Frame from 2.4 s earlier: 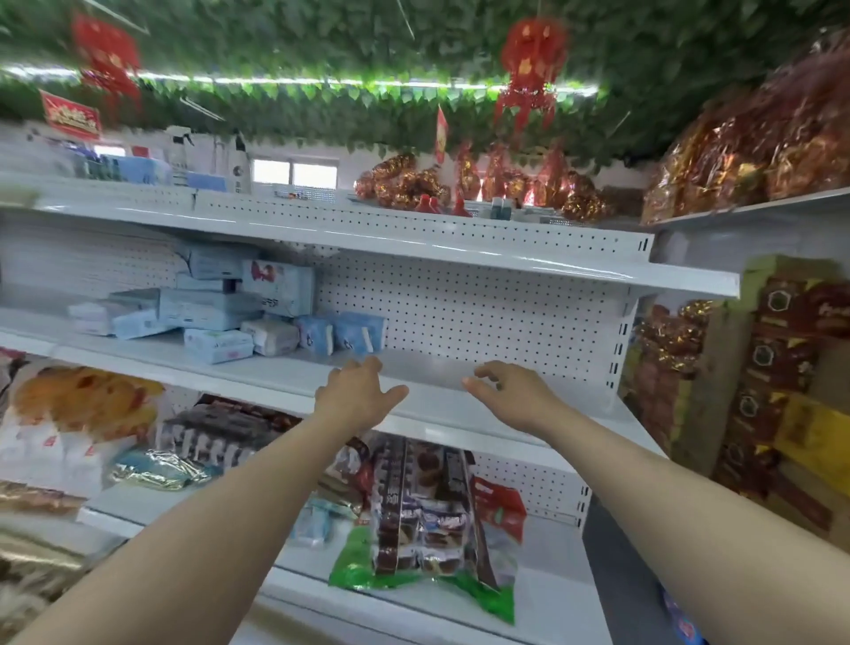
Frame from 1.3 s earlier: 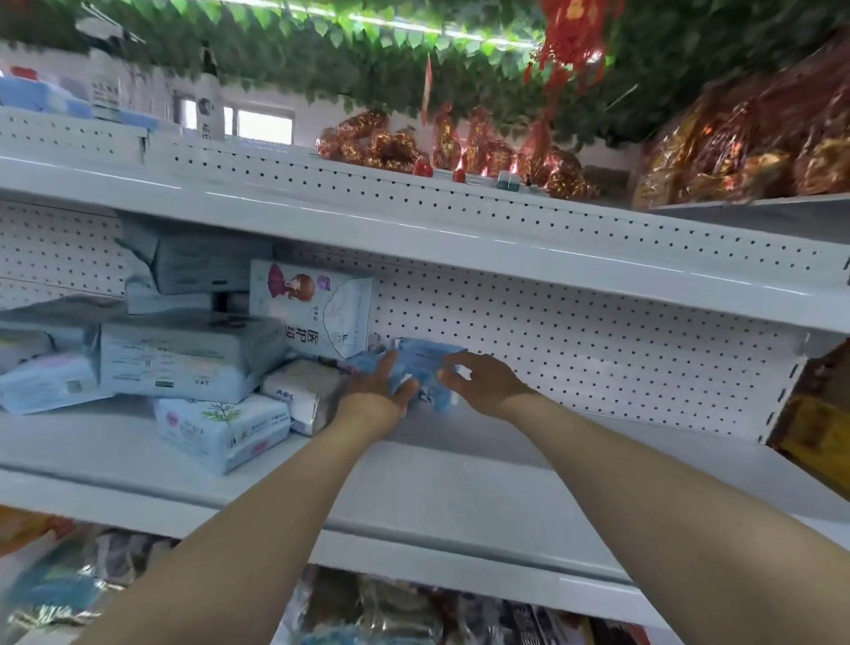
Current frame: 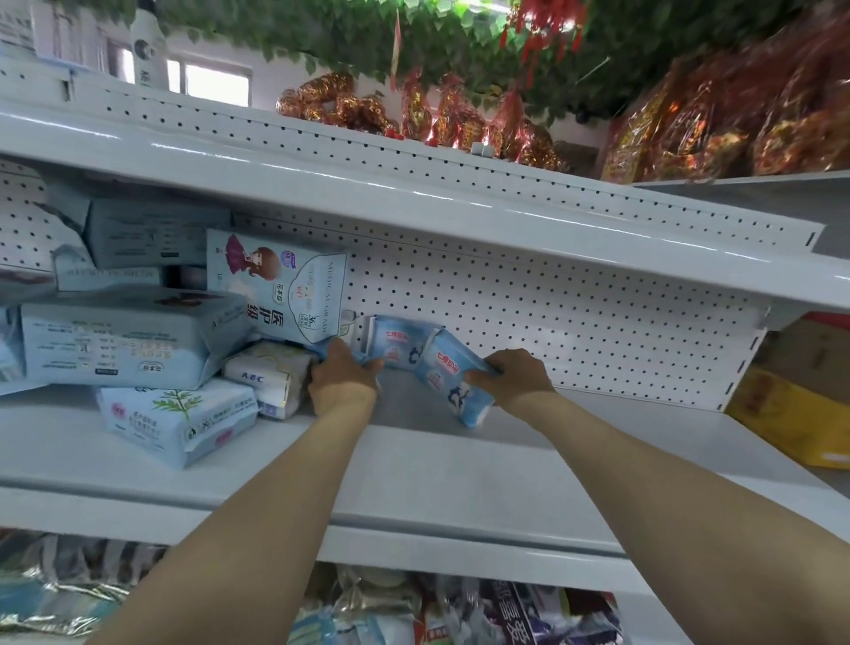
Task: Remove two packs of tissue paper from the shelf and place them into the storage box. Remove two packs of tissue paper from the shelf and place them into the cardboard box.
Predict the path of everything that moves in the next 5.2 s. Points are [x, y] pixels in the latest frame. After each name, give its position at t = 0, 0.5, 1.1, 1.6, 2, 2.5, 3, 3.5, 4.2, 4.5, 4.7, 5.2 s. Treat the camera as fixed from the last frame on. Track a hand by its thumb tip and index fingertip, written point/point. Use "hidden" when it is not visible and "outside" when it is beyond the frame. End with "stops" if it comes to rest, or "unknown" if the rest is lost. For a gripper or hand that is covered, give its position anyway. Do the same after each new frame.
small blue tissue pack: [327, 351] [448, 438] outside outside outside outside outside outside outside outside hidden hidden
small blue tissue pack: [458, 376] [585, 483] outside outside outside outside outside outside outside outside hidden hidden
left hand: [377, 360]/[347, 360] [450, 434]/[443, 415] outside outside outside outside outside outside outside outside [236, 640]/[214, 533] [204, 459]/[148, 413]
right hand: [468, 374]/[481, 385] [576, 434]/[551, 410] outside outside outside outside outside outside outside outside [363, 644]/[379, 529] [372, 467]/[397, 407]

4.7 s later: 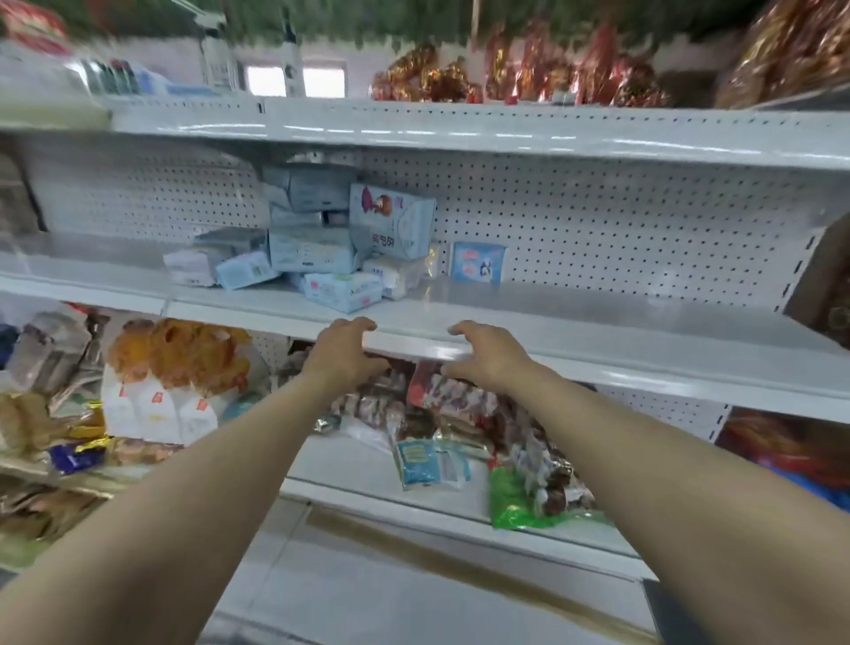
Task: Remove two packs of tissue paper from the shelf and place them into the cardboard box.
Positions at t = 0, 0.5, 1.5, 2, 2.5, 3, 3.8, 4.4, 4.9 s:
large pale blue tissue pack with cartoon girl: [316, 249] [316, 249] [316, 249] [314, 250] [307, 245] [302, 249] [618, 343] outside outside
large pale blue tissue pack with cartoon girl: [392, 221] [392, 221] [379, 217] [380, 219] [380, 213] [412, 211] outside outside outside
left hand: [385, 364]/[370, 327] [366, 283]/[337, 269] [293, 217]/[262, 240] [291, 223]/[265, 247] [293, 215]/[290, 255] [299, 240]/[292, 254] [641, 373]/[614, 379] outside outside
right hand: [443, 370]/[452, 331] [445, 288]/[461, 268] [385, 199]/[409, 189] [387, 217]/[419, 202] [388, 224]/[423, 192] [422, 224]/[462, 192] outside outside outside

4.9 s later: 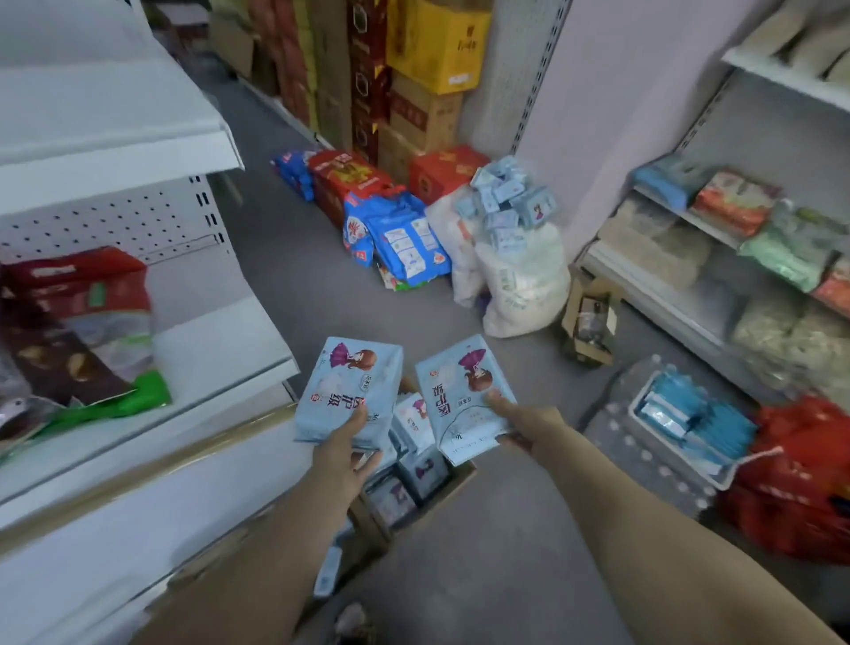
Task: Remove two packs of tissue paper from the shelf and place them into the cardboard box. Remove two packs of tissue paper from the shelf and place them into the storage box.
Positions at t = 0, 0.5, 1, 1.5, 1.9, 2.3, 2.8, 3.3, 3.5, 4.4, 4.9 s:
large pale blue tissue pack with cartoon girl: [349, 391] [371, 438] [387, 494] [394, 501] [396, 498] [395, 488] [401, 499] stops
large pale blue tissue pack with cartoon girl: [465, 398] [451, 415] [447, 452] [444, 465] [442, 465] [439, 463] [444, 475] stops
left hand: [371, 408]/[362, 417] [399, 431]/[389, 444] [410, 479]/[404, 500] [411, 484]/[409, 501] [415, 491]/[412, 498] [394, 482]/[390, 502] [341, 406]/[306, 395] [93, 292]/outside unknown
right hand: [481, 395]/[498, 417] [464, 401]/[474, 423] [458, 442]/[468, 456] [455, 456]/[464, 467] [453, 453]/[462, 464] [449, 450]/[461, 462] [376, 394]/[381, 360] [242, 232]/[226, 106] outside unknown

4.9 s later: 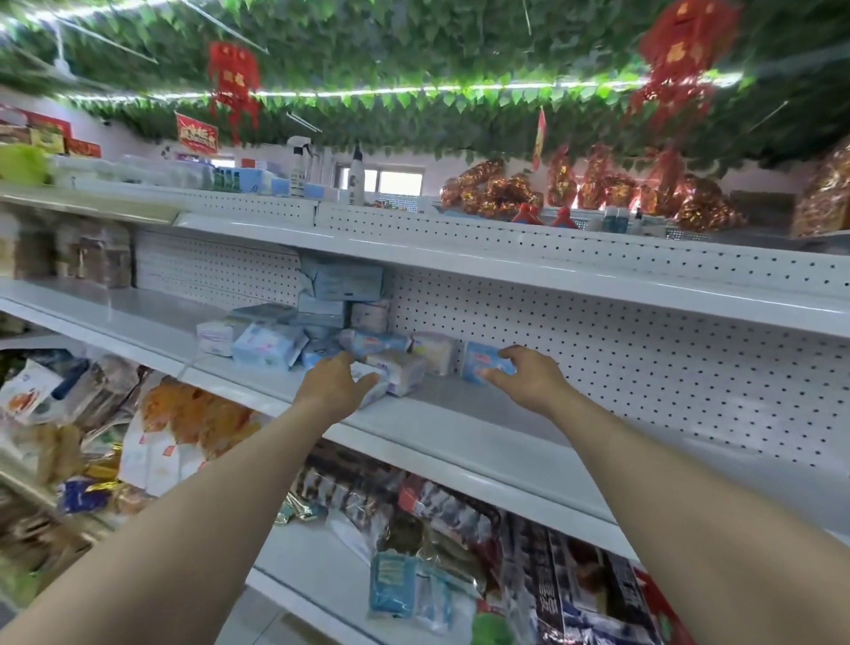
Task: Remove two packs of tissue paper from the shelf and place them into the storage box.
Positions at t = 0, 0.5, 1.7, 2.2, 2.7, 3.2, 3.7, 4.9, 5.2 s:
small blue tissue pack: [376, 343] [376, 343] [384, 338] [386, 304] [405, 387] outside outside outside outside
small blue tissue pack: [486, 363] [486, 363] [479, 366] [462, 357] [496, 412] outside outside outside outside
left hand: [377, 373]/[352, 359] [404, 349]/[385, 345] [389, 347]/[378, 340] [391, 309]/[382, 302] [419, 376]/[413, 396] [479, 638]/outside outside outside outside
right hand: [481, 369]/[500, 353] [488, 369]/[512, 362] [475, 375]/[497, 375] [466, 351]/[478, 368] [500, 410]/[515, 428] outside outside outside outside

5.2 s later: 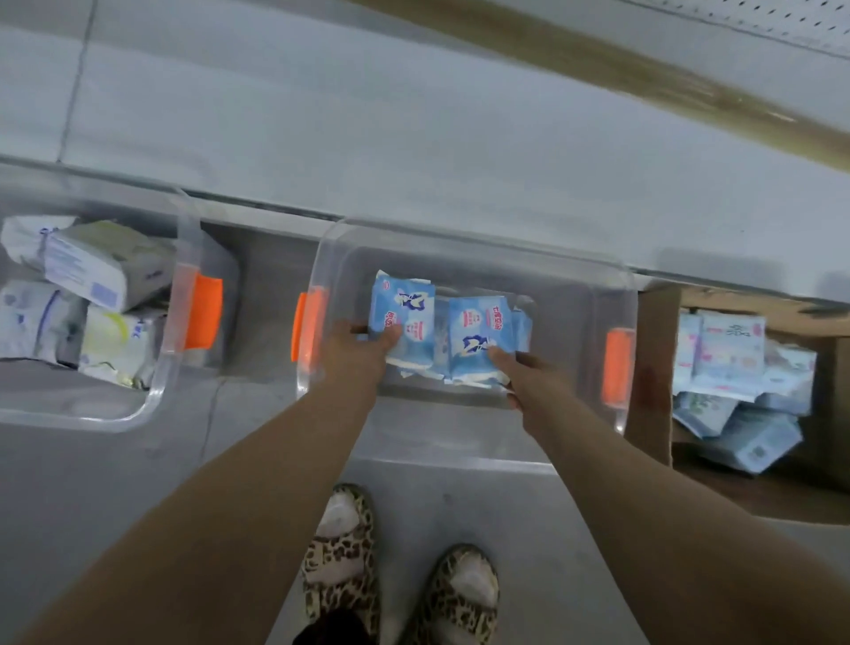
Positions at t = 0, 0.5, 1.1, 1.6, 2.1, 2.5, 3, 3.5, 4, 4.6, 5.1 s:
small blue tissue pack: [402, 322] [410, 320] [410, 339] stops
small blue tissue pack: [479, 339] [477, 341] [488, 367] stops
right hand: [489, 351]/[497, 356] [486, 361]/[493, 373] outside unknown

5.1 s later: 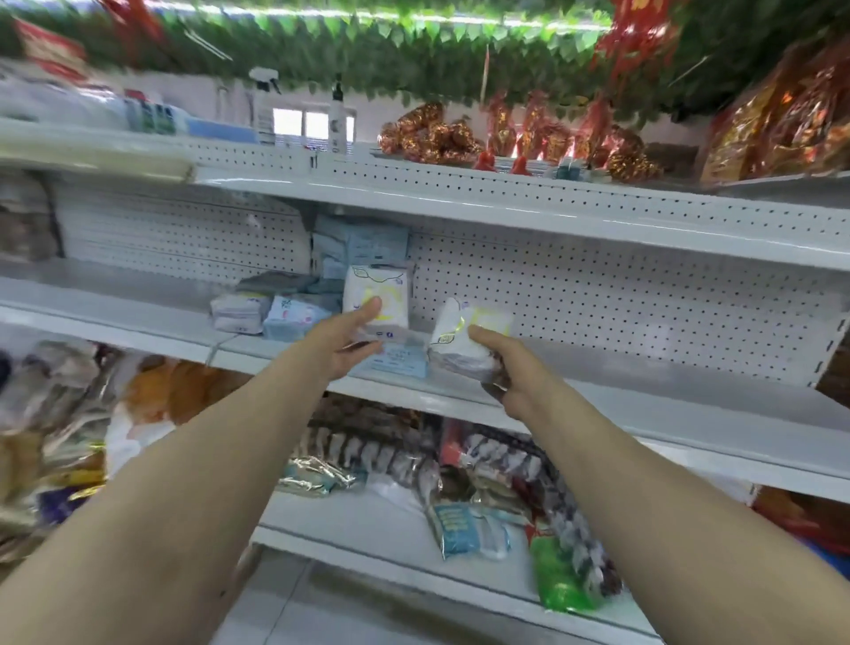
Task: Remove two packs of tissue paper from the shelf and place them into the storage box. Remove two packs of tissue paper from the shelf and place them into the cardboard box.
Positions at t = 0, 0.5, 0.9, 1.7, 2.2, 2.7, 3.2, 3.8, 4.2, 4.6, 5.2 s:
white and yellow tissue pack: [376, 302] [222, 455] [172, 540] outside outside outside outside outside hidden hidden hidden
white and yellow tissue pack: [470, 338] [335, 458] [259, 544] outside outside outside outside outside hidden hidden hidden
left hand: [385, 304]/[379, 315] [233, 454]/[217, 474] [176, 535]/[168, 557] outside outside outside outside [122, 476]/[115, 460] [160, 306]/[156, 301] [252, 289]/[245, 283] [317, 298]/[293, 291]
right hand: [467, 330]/[472, 339] [327, 455]/[333, 462] [246, 534]/[262, 550] outside outside outside outside [146, 483]/[179, 467] [188, 319]/[223, 315] [287, 289]/[328, 285] [388, 322]/[418, 312]

